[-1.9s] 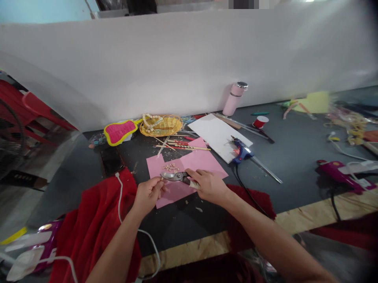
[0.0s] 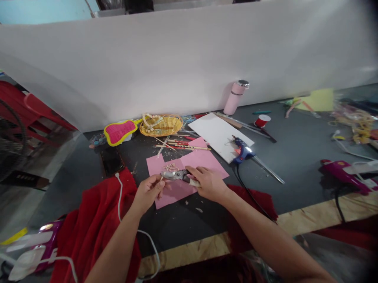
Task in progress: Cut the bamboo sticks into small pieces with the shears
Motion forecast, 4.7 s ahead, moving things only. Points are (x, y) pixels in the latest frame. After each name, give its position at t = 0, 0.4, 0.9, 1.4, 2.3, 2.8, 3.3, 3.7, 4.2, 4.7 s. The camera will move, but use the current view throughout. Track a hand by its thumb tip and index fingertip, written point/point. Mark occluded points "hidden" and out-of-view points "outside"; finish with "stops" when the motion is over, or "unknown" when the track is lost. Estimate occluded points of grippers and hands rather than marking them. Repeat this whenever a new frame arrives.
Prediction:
pruning shears with red handles: (184, 176) (184, 178) (183, 180) (183, 177) (183, 180) (196, 162) (200, 158) (204, 161) stops
short thin bamboo stick: (162, 178) (161, 181) (161, 182) (161, 179) (160, 186) (137, 174) (170, 183) (178, 188) (177, 191) (162, 178)
left hand: (165, 181)/(167, 183) (164, 182)/(168, 187) (163, 184)/(166, 189) (162, 181)/(165, 185) (160, 189)/(163, 196) (138, 186)/(143, 188) (168, 186)/(172, 182) (169, 189)/(177, 186) (173, 191)/(179, 192) (160, 181)/(163, 178)
right hand: (193, 181)/(186, 168) (194, 183)/(185, 169) (194, 185)/(185, 173) (193, 182)/(185, 168) (193, 184)/(182, 170) (201, 169)/(197, 154) (203, 165)/(204, 156) (184, 186)/(184, 201) (182, 192)/(179, 204) (188, 180)/(183, 181)

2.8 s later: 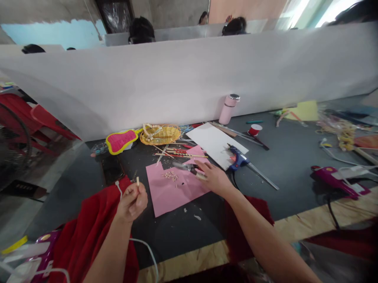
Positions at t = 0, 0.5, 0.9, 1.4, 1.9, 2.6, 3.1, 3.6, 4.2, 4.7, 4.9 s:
pruning shears with red handles: (194, 170) (198, 167) (202, 170) stops
short thin bamboo stick: (138, 182) (169, 190) (177, 196) (176, 198) (162, 186) (160, 183) (157, 181) stops
left hand: (139, 193)/(143, 195) (167, 193)/(171, 190) (169, 197)/(176, 194) (172, 199)/(178, 199) (160, 189)/(162, 186) (159, 187)/(161, 185) (157, 184)/(158, 182) (157, 183)/(159, 181) stops
right hand: (199, 177)/(195, 163) (201, 173)/(202, 164) (183, 193)/(183, 209) (180, 198)/(178, 212) (186, 188)/(182, 189) (192, 180)/(183, 177) (188, 182)/(182, 181) (187, 180)/(180, 179) (187, 182)/(179, 182) stops

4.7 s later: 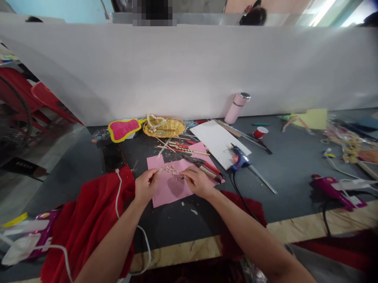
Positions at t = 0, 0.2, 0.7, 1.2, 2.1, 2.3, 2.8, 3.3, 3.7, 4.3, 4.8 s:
short thin bamboo stick: (159, 171) (159, 170) (162, 171) (164, 175) (176, 188) (175, 187) (175, 188) (171, 183) (172, 185) (175, 189) (173, 190)
left hand: (159, 174)/(160, 173) (159, 174)/(161, 173) (161, 175)/(163, 173) (163, 177)/(166, 175) (174, 190)/(177, 192) (175, 189)/(177, 193) (174, 188)/(176, 193) (172, 184)/(172, 190) (172, 186)/(173, 191) (174, 192)/(178, 190) (172, 192)/(176, 190)
right hand: (186, 177)/(179, 176) (186, 176)/(179, 176) (179, 181)/(176, 182) (185, 175)/(179, 176) (180, 188)/(177, 189) (180, 189)/(176, 187) (181, 189)/(175, 185) (180, 193)/(171, 181) (180, 191)/(173, 182) (180, 187)/(180, 191) (179, 186)/(181, 191)

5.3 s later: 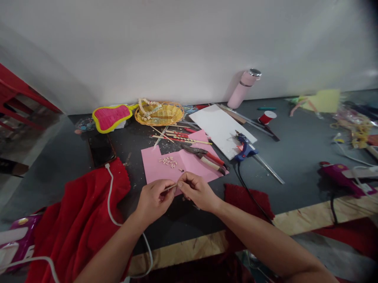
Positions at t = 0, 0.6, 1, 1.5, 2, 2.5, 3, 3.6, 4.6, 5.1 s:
pruning shears with red handles: (203, 156) (203, 156) (203, 156) (197, 154) (204, 154) (196, 164) (178, 172) stops
short thin bamboo stick: (172, 186) (176, 188) (176, 187) (167, 178) (154, 169) (148, 167) (148, 167) (150, 168) stops
left hand: (172, 189)/(175, 185) (173, 189)/(174, 189) (175, 190)/(179, 186) (168, 181)/(168, 183) (161, 172)/(158, 176) (154, 170)/(154, 172) (151, 169)/(152, 171) (152, 170)/(153, 173) stops
right hand: (178, 182)/(181, 187) (180, 183)/(179, 188) (178, 184)/(178, 190) (198, 163)/(194, 160) (205, 157)/(205, 160) (197, 172)/(192, 164) (194, 184)/(182, 176) (193, 183)/(182, 178) stops

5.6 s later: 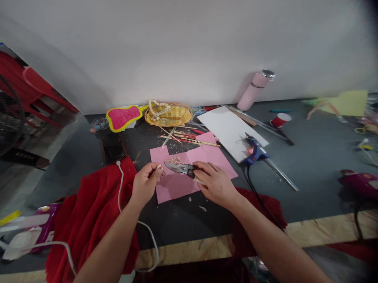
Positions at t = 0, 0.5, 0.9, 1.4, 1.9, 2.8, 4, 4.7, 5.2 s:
pruning shears with red handles: (189, 171) (189, 171) (200, 159) (200, 160) (206, 164) stops
short thin bamboo stick: (159, 166) (161, 166) (168, 174) (176, 177) (182, 185) (184, 187) (184, 188) (180, 189) (183, 187)
left hand: (161, 168)/(163, 173) (162, 168)/(164, 172) (168, 175)/(171, 174) (179, 180)/(178, 186) (186, 189)/(184, 193) (185, 189)/(188, 194) (185, 191)/(186, 199) (184, 191)/(186, 189) (180, 190)/(183, 192)
right hand: (201, 180)/(193, 175) (200, 180)/(193, 177) (205, 169)/(204, 164) (203, 168)/(203, 163) (188, 188)/(184, 189) (187, 186)/(186, 189) (188, 189)/(184, 188) (187, 184)/(188, 188) (186, 186)/(188, 190)

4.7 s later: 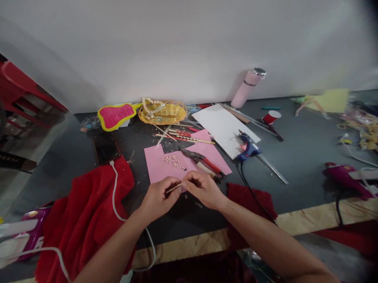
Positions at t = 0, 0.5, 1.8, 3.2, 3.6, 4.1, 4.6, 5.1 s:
pruning shears with red handles: (201, 161) (201, 161) (196, 158) (183, 168) (182, 169) (182, 170) stops
short thin bamboo stick: (176, 187) (179, 185) (165, 171) (156, 164) (156, 165) (160, 167) (158, 168) (161, 173)
left hand: (180, 189)/(181, 187) (175, 188)/(179, 190) (163, 173)/(164, 181) (156, 167)/(159, 168) (158, 169)/(162, 173) (162, 171)/(164, 177) (161, 171)/(163, 177) (163, 174)/(166, 182)
right hand: (182, 182)/(184, 185) (181, 183)/(183, 187) (200, 166)/(200, 163) (200, 181)/(187, 169) (199, 182)/(185, 172) (199, 183)/(184, 172) (198, 182)/(185, 170) (196, 181)/(183, 164)

